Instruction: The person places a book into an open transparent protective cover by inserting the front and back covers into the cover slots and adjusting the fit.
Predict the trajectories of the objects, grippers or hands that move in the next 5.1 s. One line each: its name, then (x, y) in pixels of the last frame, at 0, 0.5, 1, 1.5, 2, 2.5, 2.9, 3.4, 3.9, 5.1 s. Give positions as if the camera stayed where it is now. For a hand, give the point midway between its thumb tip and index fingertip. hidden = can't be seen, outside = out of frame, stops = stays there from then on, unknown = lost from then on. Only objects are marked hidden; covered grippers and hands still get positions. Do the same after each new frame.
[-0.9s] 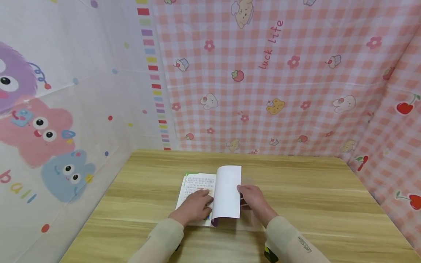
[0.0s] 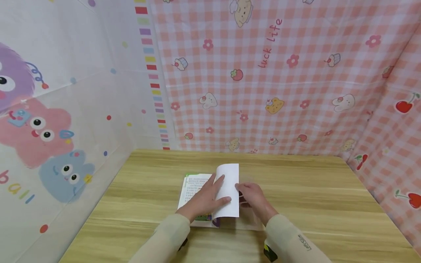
transparent plastic book cover: (243, 210) (243, 210) (243, 205) (239, 202) (236, 202) (235, 202) (236, 202) (236, 202) hidden (236, 202)
left hand: (225, 184) (227, 187) (228, 190) (224, 192) (221, 195) stops
right hand: (233, 185) (236, 184) (235, 186) (231, 199) stops

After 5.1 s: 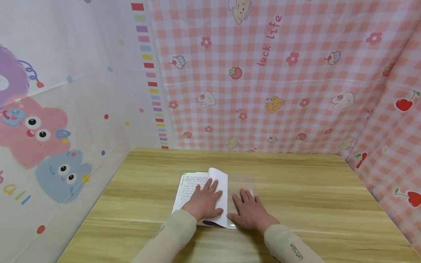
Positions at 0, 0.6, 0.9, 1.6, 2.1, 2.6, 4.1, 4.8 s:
right hand: (229, 201) (230, 200) (230, 200) (228, 188) (227, 187) (227, 186) (230, 178) (229, 178)

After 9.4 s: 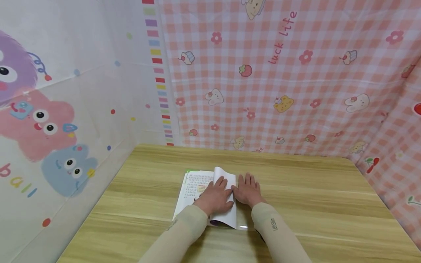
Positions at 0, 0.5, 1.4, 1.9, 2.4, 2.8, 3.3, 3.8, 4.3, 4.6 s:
purple children's storybook: (207, 197) (209, 197) (210, 198) (211, 198) (212, 199) (214, 199) stops
transparent plastic book cover: (240, 205) (241, 204) (244, 203) (246, 203) (247, 203) (251, 203) stops
right hand: (235, 178) (235, 177) (238, 186) (238, 187) (237, 187) (237, 187) (237, 187) (235, 188) stops

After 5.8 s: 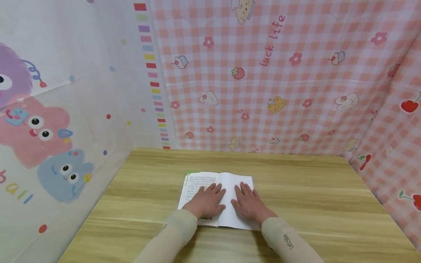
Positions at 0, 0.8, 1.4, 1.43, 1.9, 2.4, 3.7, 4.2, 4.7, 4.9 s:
transparent plastic book cover: (246, 202) (245, 201) (246, 201) (246, 201) (246, 198) (244, 191) (219, 196) (214, 195) (216, 196) (215, 198)
left hand: (224, 194) (224, 195) (224, 194) (224, 194) (224, 192) (226, 190) (218, 173) (211, 176) (204, 185) (200, 187)
right hand: (232, 190) (243, 181) (261, 181) (261, 181) (253, 188) (243, 175) (218, 171) (221, 177) (222, 192) (221, 196)

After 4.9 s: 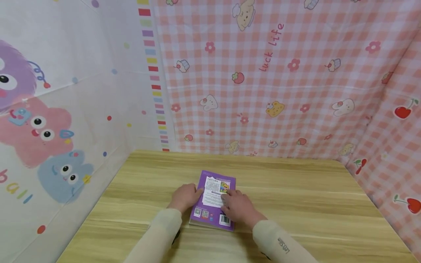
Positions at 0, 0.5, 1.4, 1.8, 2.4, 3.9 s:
purple children's storybook: (214, 200) (214, 202) (217, 200) (218, 201) (216, 205) (225, 177)
transparent plastic book cover: (214, 200) (214, 202) (217, 200) (218, 201) (216, 205) (225, 177)
left hand: (199, 189) (196, 192) (197, 189) (199, 196) (204, 195) (214, 165)
right hand: (220, 198) (225, 196) (227, 196) (234, 188) (230, 189) (238, 175)

